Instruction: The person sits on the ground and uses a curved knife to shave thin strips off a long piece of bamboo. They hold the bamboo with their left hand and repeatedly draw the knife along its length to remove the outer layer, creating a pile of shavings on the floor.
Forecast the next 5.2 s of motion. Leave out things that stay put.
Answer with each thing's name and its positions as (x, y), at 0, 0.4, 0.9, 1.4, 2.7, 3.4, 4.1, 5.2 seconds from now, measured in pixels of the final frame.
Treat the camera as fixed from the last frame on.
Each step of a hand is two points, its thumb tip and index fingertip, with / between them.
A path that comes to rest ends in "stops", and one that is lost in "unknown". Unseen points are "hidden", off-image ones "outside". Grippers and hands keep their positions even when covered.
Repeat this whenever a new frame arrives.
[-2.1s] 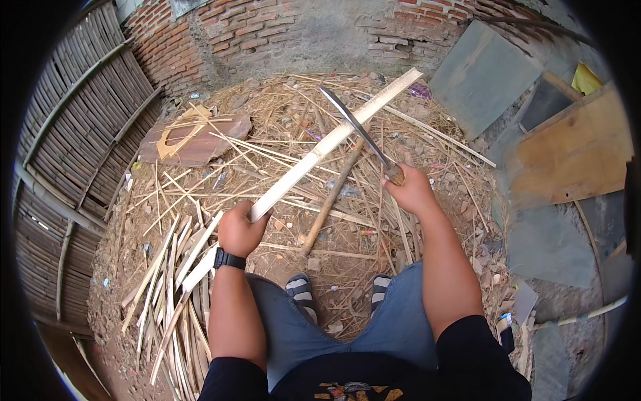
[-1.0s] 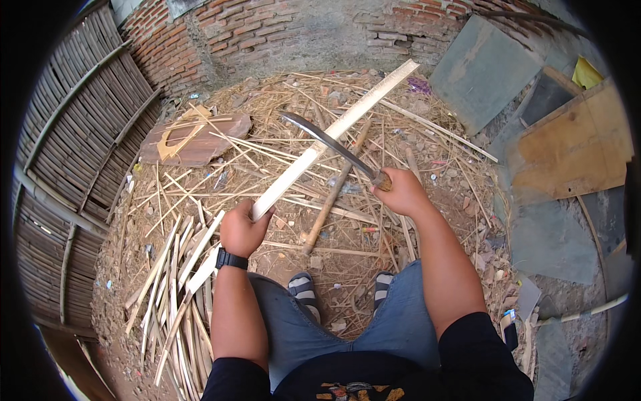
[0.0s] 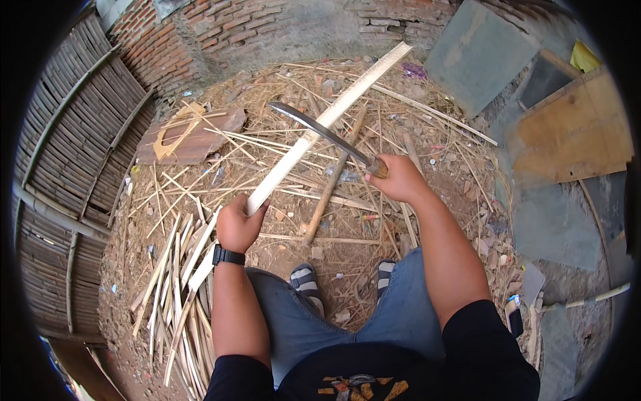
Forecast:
long pale bamboo slat: (291, 157) (291, 157) (291, 158) (290, 157) (290, 159) (287, 158) (293, 163) (300, 170)
curved knife with wooden handle: (332, 136) (331, 137) (333, 137) (329, 136) (330, 136) (319, 147) (362, 113) (381, 110)
right hand: (368, 177)/(374, 160) (367, 179)/(375, 162) (370, 177)/(377, 158) (365, 180)/(373, 160) (367, 179)/(375, 158) (365, 180)/(373, 160) (383, 162)/(392, 147) (390, 160)/(398, 150)

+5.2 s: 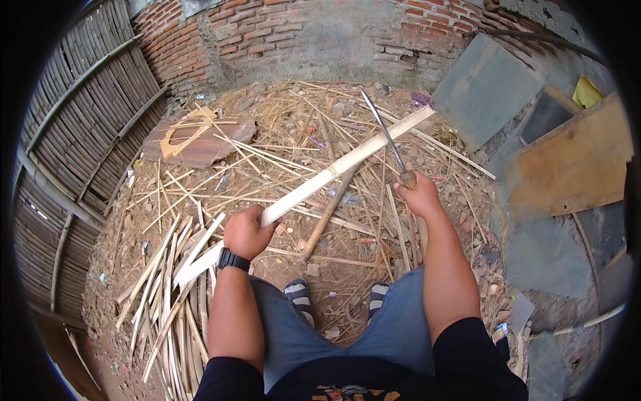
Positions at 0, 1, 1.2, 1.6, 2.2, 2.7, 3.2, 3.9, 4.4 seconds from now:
curved knife with wooden handle: (390, 138) (356, 150) (349, 156) stops
right hand: (394, 187)/(402, 178) (378, 195)/(389, 179) (376, 199)/(385, 181) stops

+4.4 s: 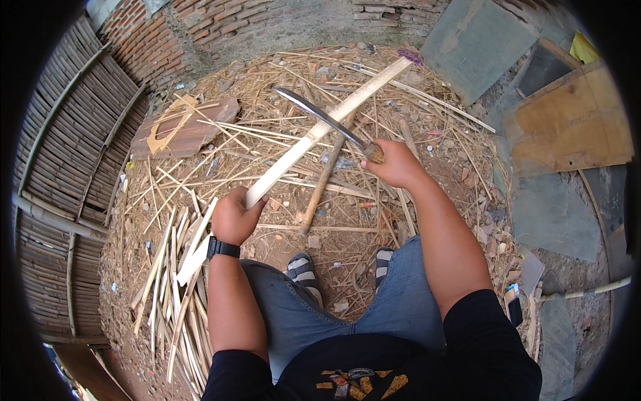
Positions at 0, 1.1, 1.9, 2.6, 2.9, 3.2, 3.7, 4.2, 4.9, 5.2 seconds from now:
long pale bamboo slat: (289, 157) (289, 159) (291, 151) (291, 146) (291, 145) (290, 145) (299, 140) (293, 146) (297, 163) (302, 153)
curved knife with wooden handle: (330, 121) (330, 125) (352, 101) (307, 134) (355, 95) (348, 101) (329, 109) (332, 105) (364, 101) (302, 160)
right hand: (365, 164)/(373, 144) (363, 167)/(372, 146) (373, 152)/(381, 134) (363, 161)/(368, 145) (376, 150)/(387, 139) (375, 150)/(384, 133) (369, 153)/(376, 135) (379, 149)/(386, 133) (378, 155)/(386, 146) (358, 183)/(363, 164)

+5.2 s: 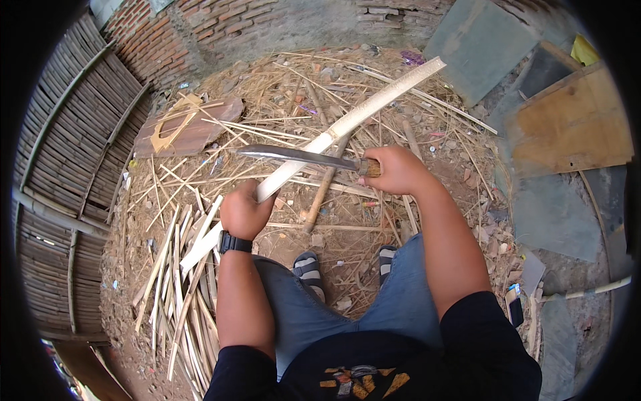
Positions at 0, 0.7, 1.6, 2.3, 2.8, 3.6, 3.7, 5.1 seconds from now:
long pale bamboo slat: (311, 150) (304, 143) (306, 142) (303, 130) (309, 157) (311, 154) (308, 152) (280, 188)
curved knife with wooden handle: (311, 157) (382, 77) (349, 107) (340, 102) (403, 83) (319, 141) (345, 114) (397, 85)
left hand: (273, 192)/(257, 194) (274, 189)/(260, 194) (277, 185)/(258, 194) (270, 185)/(252, 194) (274, 195)/(258, 198) (279, 194)/(261, 198) (274, 194)/(257, 196) (312, 174)/(302, 169)
right hand: (364, 181)/(370, 163) (394, 132)/(403, 123) (374, 163)/(380, 148) (372, 157)/(377, 143) (400, 140)/(407, 138) (368, 168)/(377, 150) (377, 157)/(390, 140) (398, 145)/(409, 144)

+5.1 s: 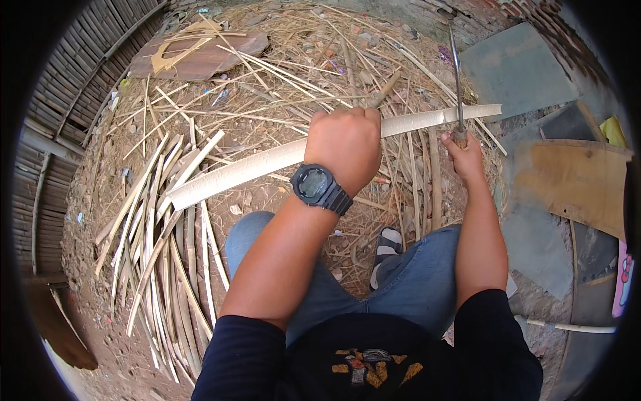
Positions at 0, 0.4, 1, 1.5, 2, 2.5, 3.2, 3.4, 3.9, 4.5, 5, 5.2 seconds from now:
long pale bamboo slat: (330, 140) (334, 152) (363, 133) (378, 114) (339, 138) (323, 143) (372, 135) (385, 137) (378, 147) (370, 137) stops
curved knife with wooden handle: (458, 80) (468, 85) (466, 76) (441, 90) (401, 110) (413, 91) (425, 77) (441, 83) (442, 86) (439, 83) (450, 82) (425, 91)
left hand: (373, 137)/(364, 128) (373, 141)/(374, 132) (405, 133)/(407, 125) (419, 123)/(420, 116) (365, 138)/(363, 135) (350, 138)/(345, 136) (369, 148)/(365, 137) (383, 153)/(365, 139) (389, 159)/(372, 145) (380, 147)/(363, 135) stops
right hand: (441, 135)/(447, 137) (434, 123)/(439, 129) (433, 124)/(437, 127) (443, 140)/(452, 133) (420, 154)/(432, 140) (414, 137)/(425, 131) (416, 133)/(426, 129) (426, 141)/(432, 138) (435, 139)/(441, 137) (434, 136)/(443, 131) (440, 136)/(449, 130) (435, 141)/(443, 130)

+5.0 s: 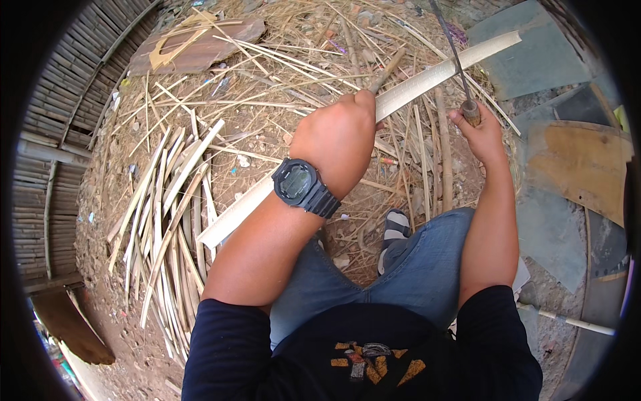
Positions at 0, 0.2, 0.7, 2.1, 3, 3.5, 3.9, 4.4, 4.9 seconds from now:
long pale bamboo slat: (365, 116) (363, 118) (347, 124) (345, 143) (347, 138) (370, 102) (383, 93) (383, 105) (360, 82)
curved knife with wooden handle: (456, 56) (428, 67) (434, 73) (434, 66) (440, 69) (455, 59) (452, 60) (398, 86) (371, 87)
left hand: (378, 125)/(357, 113) (376, 127)/(354, 116) (369, 128)/(350, 119) (371, 127)/(368, 121) (372, 123)/(362, 117) (367, 116)/(346, 108) (357, 113)/(341, 102) (351, 129)/(334, 122) (323, 118)/(298, 120)
right hand: (447, 114)/(457, 108) (441, 120)/(451, 108) (439, 126)/(450, 114) (440, 126)/(448, 121) (442, 124)/(449, 118) (447, 116)/(457, 107) (459, 118)/(472, 105) (438, 140)/(448, 120) (418, 136)/(427, 117)

